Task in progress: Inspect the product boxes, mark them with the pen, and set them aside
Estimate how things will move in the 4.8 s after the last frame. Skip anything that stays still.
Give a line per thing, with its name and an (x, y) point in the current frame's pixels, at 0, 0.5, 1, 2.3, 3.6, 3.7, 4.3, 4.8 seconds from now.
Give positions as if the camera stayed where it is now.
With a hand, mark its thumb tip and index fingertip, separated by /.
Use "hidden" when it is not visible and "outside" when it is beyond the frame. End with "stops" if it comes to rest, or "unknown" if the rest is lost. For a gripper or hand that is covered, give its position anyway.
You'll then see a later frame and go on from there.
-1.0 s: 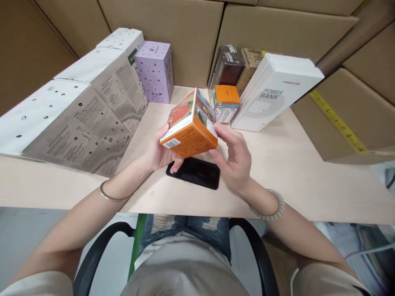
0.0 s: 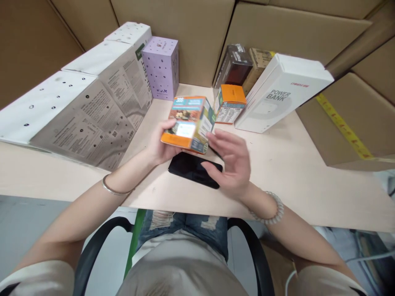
orange-topped colorful product box: (188, 124) (185, 125) (169, 108) (205, 144) (210, 145) (210, 145) (197, 132) (204, 142)
black pen: (215, 153) (214, 150) (245, 139) (240, 150) (242, 148) (242, 146) (271, 149) (276, 167)
left hand: (178, 115)/(197, 122) (162, 102)/(197, 119) (156, 106)/(180, 107) (202, 164)/(197, 122) (202, 173)/(197, 115) (197, 175)/(197, 115) (203, 157)/(197, 126) (206, 165)/(211, 139)
right hand: (209, 158)/(207, 142) (214, 152)/(214, 153) (226, 133)/(234, 138) (203, 164)/(232, 145) (212, 144)/(231, 135) (212, 148)/(233, 137) (266, 122)/(250, 132) (228, 146)/(238, 147)

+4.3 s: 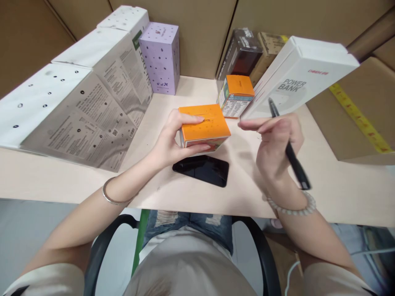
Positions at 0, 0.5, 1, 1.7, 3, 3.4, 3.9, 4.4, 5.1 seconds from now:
orange-topped colorful product box: (203, 128) (210, 138) (214, 147) (214, 147) (187, 108) (192, 112) (187, 111) (187, 110) (177, 104)
black pen: (288, 146) (295, 167) (283, 171) (278, 166) (216, 137) stops
black smartphone: (201, 169) (201, 169) (201, 169) (201, 169) (198, 167) (199, 166) (223, 125) (218, 131) (199, 165)
left hand: (209, 155)/(202, 122) (213, 163)/(218, 135) (211, 160)/(224, 141) (210, 159)/(223, 141) (193, 128)/(176, 95) (195, 132)/(183, 99) (196, 130)/(184, 99) (194, 127)/(186, 101) (184, 120)/(159, 88)
right hand: (283, 116)/(262, 127) (239, 143)/(249, 144) (218, 157)/(226, 161) (217, 155)/(227, 158) (206, 187)/(204, 161) (212, 181)/(205, 155) (215, 159)/(234, 118) (209, 162)/(232, 119) (211, 178)/(200, 153)

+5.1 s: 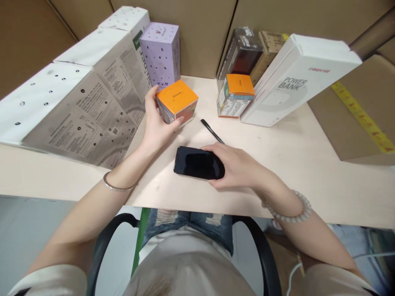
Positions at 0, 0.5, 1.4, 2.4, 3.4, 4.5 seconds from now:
orange-topped colorful product box: (177, 104) (176, 104) (245, 81) (258, 57) (267, 45) (267, 45)
purple Find Tea box: (162, 54) (162, 54) (162, 54) (162, 54) (168, 42) (205, 122)
left hand: (184, 120)/(159, 87) (184, 123)/(160, 87) (191, 120)/(191, 98) (198, 128)/(199, 123) (185, 64)/(172, 43) unknown
right hand: (211, 178)/(199, 152) (203, 179)/(198, 153) (225, 116)/(255, 93) (231, 86)/(248, 97) (220, 138)/(221, 138) (216, 143)/(217, 121)

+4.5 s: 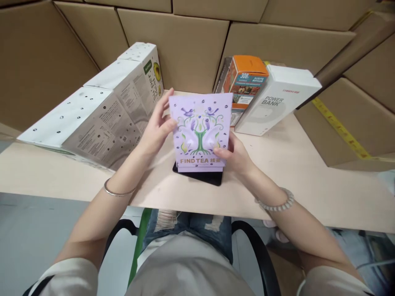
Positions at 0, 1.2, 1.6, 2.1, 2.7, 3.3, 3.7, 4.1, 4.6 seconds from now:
purple Find Tea box: (201, 132) (213, 120) (217, 119) (201, 126) (198, 136) (206, 128) (219, 121) (208, 113) (200, 123)
right hand: (209, 149)/(212, 131) (214, 145)/(214, 123) (211, 150)/(213, 123) (205, 152)/(233, 110) (208, 154)/(216, 124) (222, 140)/(223, 129) (226, 152)/(217, 134) (228, 140)/(211, 139) (212, 145)/(207, 138)

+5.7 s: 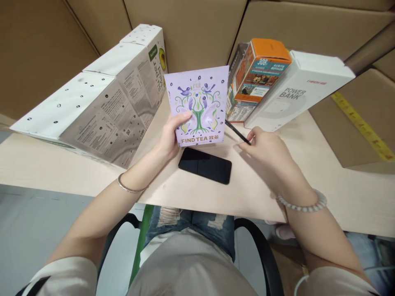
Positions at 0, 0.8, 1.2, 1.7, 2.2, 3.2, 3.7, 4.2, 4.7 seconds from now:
black pen: (239, 135) (276, 159) (276, 156) (282, 159) (244, 157) (220, 142) stops
black smartphone: (205, 165) (205, 165) (205, 165) (205, 165) (205, 165) (202, 165) (211, 144) (246, 123) (248, 122)
purple Find Tea box: (198, 106) (220, 123) (220, 124) (220, 124) (210, 118) (190, 106) (191, 102) (198, 104) (196, 104)
left hand: (192, 112)/(195, 103) (214, 135)/(201, 117) (216, 139)/(200, 118) (215, 140)/(202, 117) unknown
right hand: (240, 144)/(247, 142) (231, 134)/(239, 135) (235, 131)/(236, 137) (235, 130)/(237, 137) (246, 140)/(236, 139) (207, 183)/(207, 160) (211, 164)/(219, 134) (220, 158)/(263, 120) (221, 154)/(264, 116)

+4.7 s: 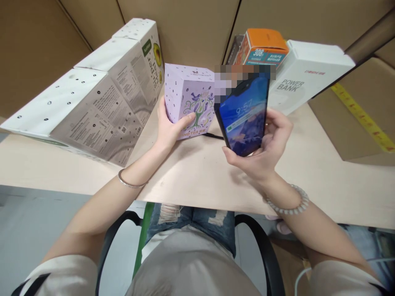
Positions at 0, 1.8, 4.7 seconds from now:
black smartphone: (244, 115) (205, 165) (205, 165)
purple Find Tea box: (192, 99) (183, 95) (284, 115)
left hand: (194, 117)/(173, 93) (188, 102)/(164, 98) (234, 118)/(226, 102)
right hand: (218, 149)/(260, 109) (228, 141)/(225, 140) (224, 145)/(220, 148)

